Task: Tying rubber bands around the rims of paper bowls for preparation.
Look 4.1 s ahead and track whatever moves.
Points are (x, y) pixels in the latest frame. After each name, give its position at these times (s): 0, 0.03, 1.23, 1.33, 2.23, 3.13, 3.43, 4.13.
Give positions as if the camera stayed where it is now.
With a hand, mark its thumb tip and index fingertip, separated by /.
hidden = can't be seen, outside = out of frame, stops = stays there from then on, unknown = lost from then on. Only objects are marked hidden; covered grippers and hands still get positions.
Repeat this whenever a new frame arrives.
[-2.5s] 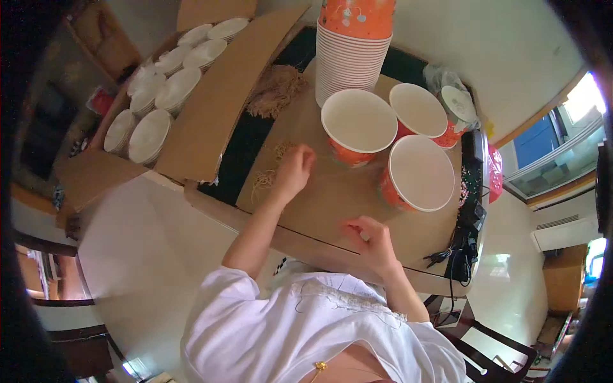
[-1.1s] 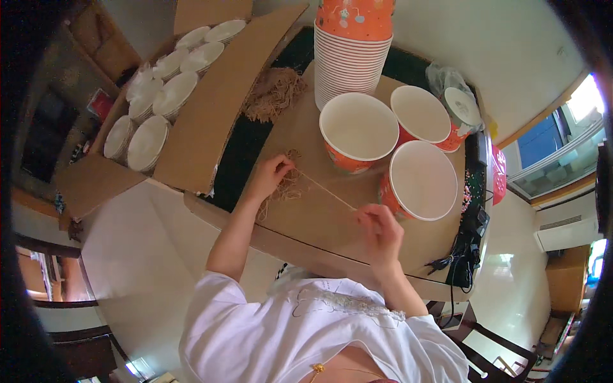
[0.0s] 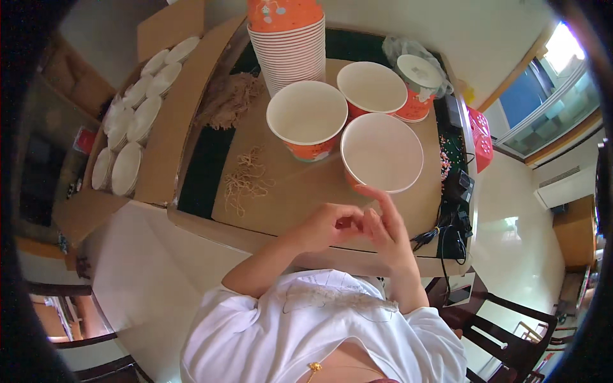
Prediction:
orange paper bowl with white inside: (381, 153) (381, 153) (381, 153) (381, 153) (381, 153) (342, 176) (335, 182) (340, 184)
thin tan string: (364, 224) (367, 229) (348, 225) (347, 224) (361, 241) (370, 239) (372, 235) (376, 235)
left hand: (359, 233)/(367, 209) (355, 233)/(362, 214) (335, 217)/(337, 222) (332, 212)/(333, 223) (351, 188)/(352, 184) (374, 211)/(379, 201) (367, 201)/(375, 191) (383, 217)/(375, 218)
right hand: (367, 212)/(360, 187) (373, 214)/(367, 188) (348, 226)/(348, 221) (349, 225)/(350, 222) (364, 217)/(366, 214) (377, 212)/(382, 206) (384, 209)/(383, 208) (381, 224)/(384, 224)

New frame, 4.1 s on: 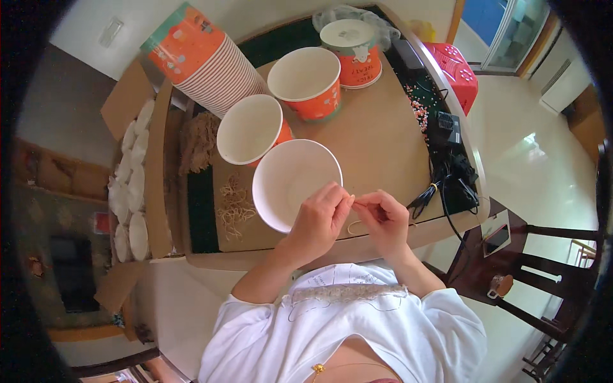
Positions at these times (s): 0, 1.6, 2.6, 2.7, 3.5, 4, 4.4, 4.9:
thin tan string: (352, 220) (336, 201) (308, 243) (309, 243) (308, 236) (304, 238) stops
left hand: (351, 201)/(343, 204) (320, 178)/(330, 179) (341, 189)/(332, 189) (339, 187)/(333, 187) (329, 181)/(333, 188) (329, 188)/(333, 188) (329, 187)/(335, 186) (320, 182)/(321, 183)
right hand: (356, 207)/(359, 205) (324, 244)/(320, 238) (339, 169)/(338, 168) (339, 170)/(338, 168) (340, 190)/(336, 181) stops

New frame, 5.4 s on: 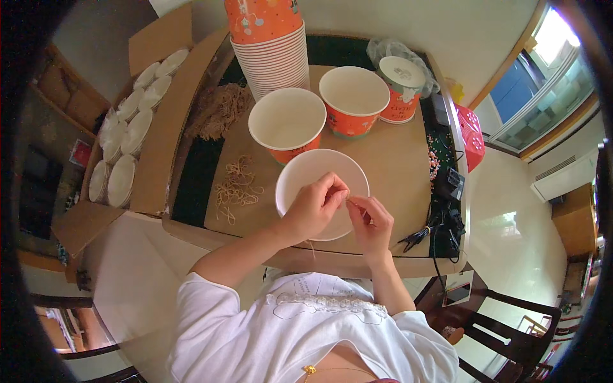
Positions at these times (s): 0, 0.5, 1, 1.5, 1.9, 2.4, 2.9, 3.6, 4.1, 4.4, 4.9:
orange paper bowl with white inside: (322, 193) (321, 194) (319, 194) (344, 180) (352, 195) (351, 197) (357, 191) (334, 203) (321, 192) (326, 189) (328, 188)
thin tan string: (312, 243) (345, 198) (350, 205) (324, 213) (322, 210) (342, 211) (336, 209) (356, 203) (366, 234) (333, 216) (335, 215)
left hand: (343, 193)/(342, 194) (340, 188)/(337, 187) (337, 201)/(336, 196) (310, 197)/(307, 195) (309, 184)/(306, 181) (337, 218)/(346, 210) (330, 221)/(324, 214) (296, 206)/(293, 196) (358, 224)/(363, 195) (339, 218)/(341, 206) (341, 223)/(346, 206)
right hand: (349, 206)/(351, 203) (349, 207)/(353, 205) (359, 216)/(362, 212) (358, 230)/(354, 223) (348, 249)/(340, 239) (337, 226)/(333, 216) (354, 205)/(347, 207) (444, 182)/(438, 173) (391, 232)/(386, 228) (358, 212)/(358, 209) (362, 230)/(363, 227)

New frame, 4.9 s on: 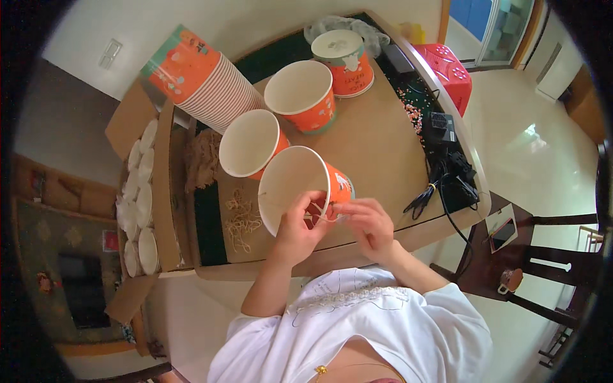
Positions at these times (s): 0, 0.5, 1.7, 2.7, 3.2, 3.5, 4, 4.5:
thin tan string: (319, 214) (323, 215) (341, 229) (346, 219) (345, 216) (326, 229) (325, 231) (331, 197)
left hand: (330, 218)/(328, 200) (333, 216)/(329, 198) (346, 225)/(344, 199) (344, 215)/(341, 213) (344, 214)/(342, 211) (324, 192)/(328, 183) (332, 202)/(334, 194) (324, 191)/(323, 189)
right hand: (351, 217)/(347, 215) (352, 213)/(349, 206) (363, 200)/(361, 204) (351, 217)/(351, 215) (353, 213)/(354, 211) (348, 200)/(352, 200) (341, 200)/(343, 199) (349, 201)/(348, 196)

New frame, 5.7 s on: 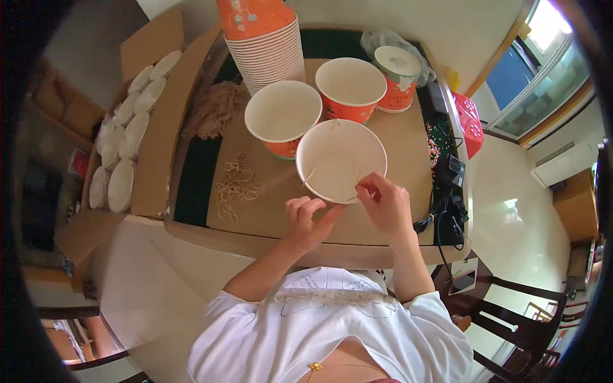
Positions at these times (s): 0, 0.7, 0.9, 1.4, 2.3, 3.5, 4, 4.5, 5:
orange paper bowl with white inside: (341, 163) (340, 168) (337, 173) (332, 168) (335, 163) (344, 162) (341, 164) (322, 168) (321, 170)
thin tan string: (330, 190) (351, 199) (356, 200) (365, 193) (364, 189) (375, 180) (370, 185) (361, 189) (299, 173)
left hand: (334, 211)/(339, 206) (345, 197)/(347, 188) (350, 201)/(353, 192) (363, 195)/(361, 196) (355, 200)/(354, 194) (364, 195)/(364, 192) (366, 180)/(365, 184) (366, 180)/(363, 186) (360, 180)/(359, 187)
right hand: (359, 190)/(364, 189) (362, 194)/(364, 192) (362, 192)/(364, 190) (373, 187)/(372, 181) (370, 180)/(374, 181) (376, 180)/(376, 175) (372, 190)/(375, 186) (370, 189)/(369, 186) (363, 191)/(367, 186)

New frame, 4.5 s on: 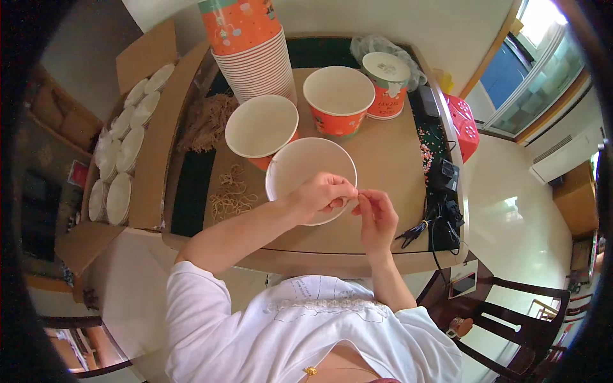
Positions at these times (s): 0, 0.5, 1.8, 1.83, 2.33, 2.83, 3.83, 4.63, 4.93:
thin tan string: (351, 199) (288, 186) (343, 203) (344, 203) (341, 200) (344, 200) (335, 196) (329, 200) (282, 185)
left hand: (355, 190)/(353, 197) (349, 190)/(348, 198) (340, 199)/(342, 198) (340, 200)/(342, 199) (337, 199)/(341, 194) (338, 203)/(340, 197) (333, 191)/(335, 186) (331, 202)/(333, 196) (335, 200)/(337, 195)
right hand: (360, 199)/(359, 196) (353, 201)/(356, 197) (345, 206)/(348, 204) unknown

